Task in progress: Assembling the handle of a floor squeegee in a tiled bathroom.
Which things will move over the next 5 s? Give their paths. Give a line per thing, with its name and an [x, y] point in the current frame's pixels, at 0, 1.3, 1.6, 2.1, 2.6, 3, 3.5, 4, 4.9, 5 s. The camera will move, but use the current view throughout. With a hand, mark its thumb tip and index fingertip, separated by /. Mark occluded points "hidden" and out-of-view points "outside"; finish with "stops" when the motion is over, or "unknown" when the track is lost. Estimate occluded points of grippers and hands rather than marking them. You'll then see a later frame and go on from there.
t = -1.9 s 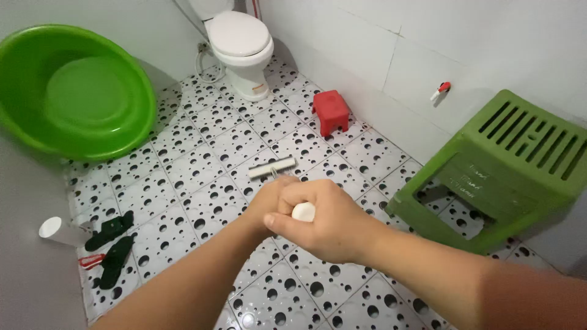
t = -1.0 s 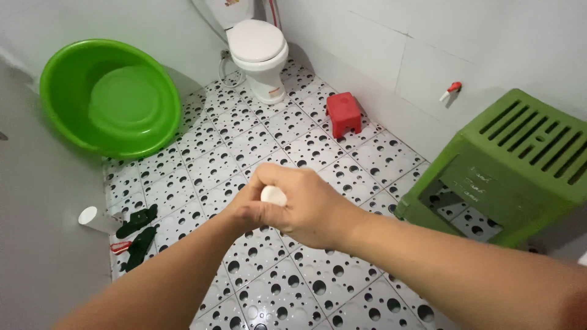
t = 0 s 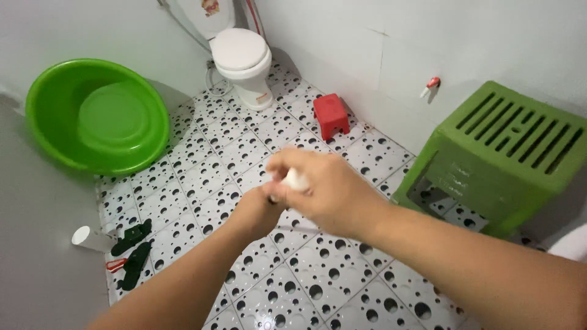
long-handled white floor squeegee: [276, 196] [272, 168] [262, 218] [255, 170] [264, 194] [255, 186] [237, 206] [142, 198] [63, 167] [44, 164]
left hand: [287, 197]/[290, 185] [305, 167]/[296, 187] [282, 217]/[280, 215] [285, 166]/[283, 172] [284, 188]/[288, 182] [281, 185]/[282, 187] [264, 197]/[272, 202] [182, 201]/[191, 191] [123, 165]/[131, 165] [111, 160]/[118, 157]
right hand: [270, 193]/[273, 178] [252, 100]/[260, 101] [266, 215]/[270, 199] [227, 129]/[245, 125] [247, 177]/[244, 149] [229, 160]/[226, 131] [210, 189]/[212, 193] [96, 186]/[88, 178] outside outside

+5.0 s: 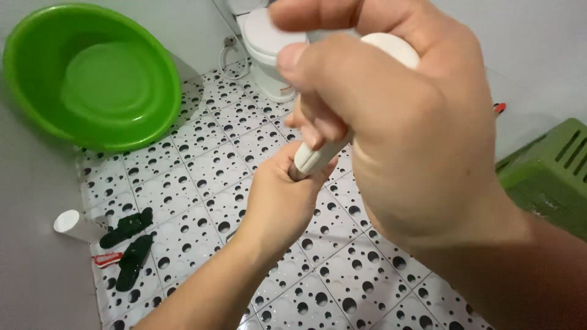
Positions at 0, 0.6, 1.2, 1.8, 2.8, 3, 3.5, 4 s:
long-handled white floor squeegee: [301, 169] [327, 190] [517, 75] [553, 54] [528, 50] [491, 76] [533, 50] [463, 116]
left hand: [329, 165]/[329, 161] [332, 198]/[332, 185] [486, 94]/[481, 97] [532, 72]/[519, 46] [497, 77]/[488, 88] [468, 96]/[467, 91] [497, 75]/[486, 88] [430, 146]/[434, 142]
right hand: [302, 68]/[280, 42] [325, 200]/[319, 194] outside/[570, 30] outside outside [536, 57]/[516, 62] outside [535, 90]/[512, 88]

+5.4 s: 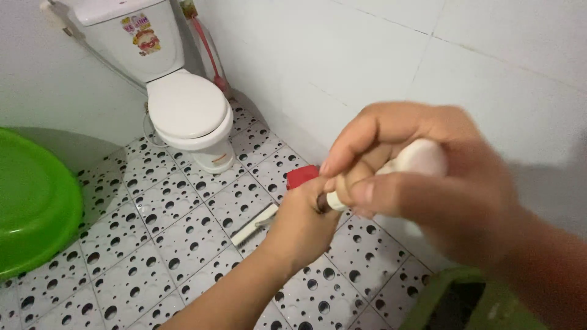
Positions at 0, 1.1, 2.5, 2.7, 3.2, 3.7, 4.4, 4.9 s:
long-handled white floor squeegee: [328, 201] [333, 74] [334, 52] [299, 110] [320, 88] [269, 197] outside outside
left hand: [344, 211]/[349, 201] [341, 91]/[334, 89] [331, 76]/[330, 77] [292, 130]/[291, 131] [314, 110]/[312, 122] [280, 193]/[275, 187] [281, 277]/[276, 290] outside
right hand: [365, 196]/[343, 185] [357, 50]/[350, 58] [363, 1]/[361, 9] [324, 78]/[322, 83] [354, 11]/[342, 26] [288, 196]/[285, 204] [298, 282]/[286, 309] outside

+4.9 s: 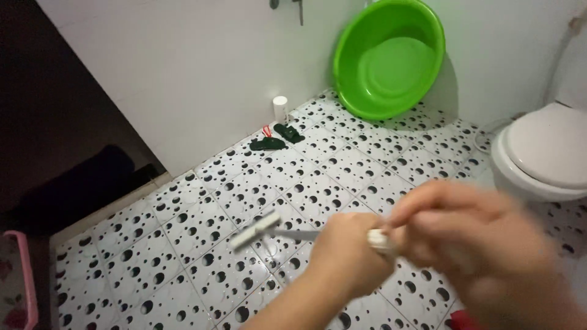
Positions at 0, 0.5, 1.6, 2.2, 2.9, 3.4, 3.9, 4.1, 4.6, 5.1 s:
long-handled white floor squeegee: [374, 239] [238, 260] [187, 293] outside outside outside outside outside outside [187, 275]
left hand: [398, 243]/[384, 248] [259, 252]/[248, 256] [237, 268]/[231, 258] outside/[268, 325] outside [236, 312]/[230, 289] outside outside [256, 321]/[250, 315] [209, 267]/[212, 245]
right hand: [428, 220]/[404, 221] [251, 254]/[236, 261] [175, 311]/[164, 316] outside outside outside outside outside outside [157, 307]/[172, 303]

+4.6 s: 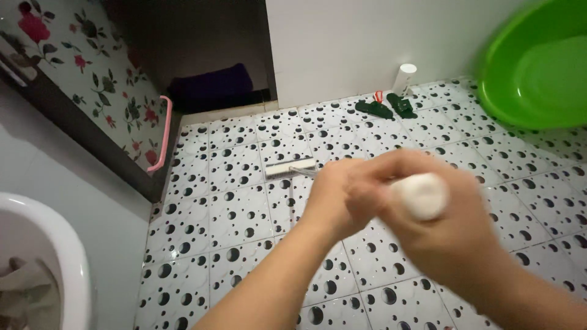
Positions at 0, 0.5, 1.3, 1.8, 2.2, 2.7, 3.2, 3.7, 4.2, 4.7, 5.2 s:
long-handled white floor squeegee: [358, 183] [332, 131] [290, 88] [300, 121] [295, 103] [315, 137] [369, 119] [337, 158] [353, 158] [346, 137] [310, 174]
left hand: [384, 192]/[375, 188] [344, 139]/[350, 126] [312, 96]/[319, 88] [317, 141]/[323, 126] [305, 119]/[313, 107] [323, 153]/[331, 140] [381, 139]/[374, 132] [343, 171]/[335, 168] [364, 171]/[344, 171] [366, 147]/[345, 155] [325, 186]/[315, 190]
right hand: [356, 200]/[352, 194] [315, 132]/[320, 140] [284, 84]/[287, 90] [300, 126]/[303, 131] [288, 99]/[288, 109] [325, 144]/[322, 148] [503, 22]/[461, 47] [399, 140]/[389, 131] [420, 121]/[420, 117] [413, 77]/[430, 41] [359, 146]/[359, 133]

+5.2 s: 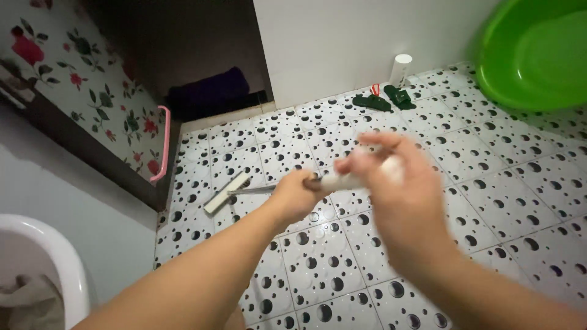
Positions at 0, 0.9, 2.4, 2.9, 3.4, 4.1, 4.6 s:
long-handled white floor squeegee: [312, 183] [348, 187] [323, 179] [359, 158] [351, 173] [345, 181] [379, 168]
left hand: [328, 192]/[319, 197] [370, 195]/[349, 194] [332, 182]/[319, 184] [377, 155]/[357, 174] [366, 174]/[350, 187] [361, 182]/[347, 188] [402, 171]/[383, 181]
right hand: [359, 158]/[358, 143] [415, 145]/[405, 157] [429, 124]/[383, 145] [522, 33]/[440, 83] [468, 86]/[442, 130] [456, 105]/[437, 144] [566, 55]/[504, 119]

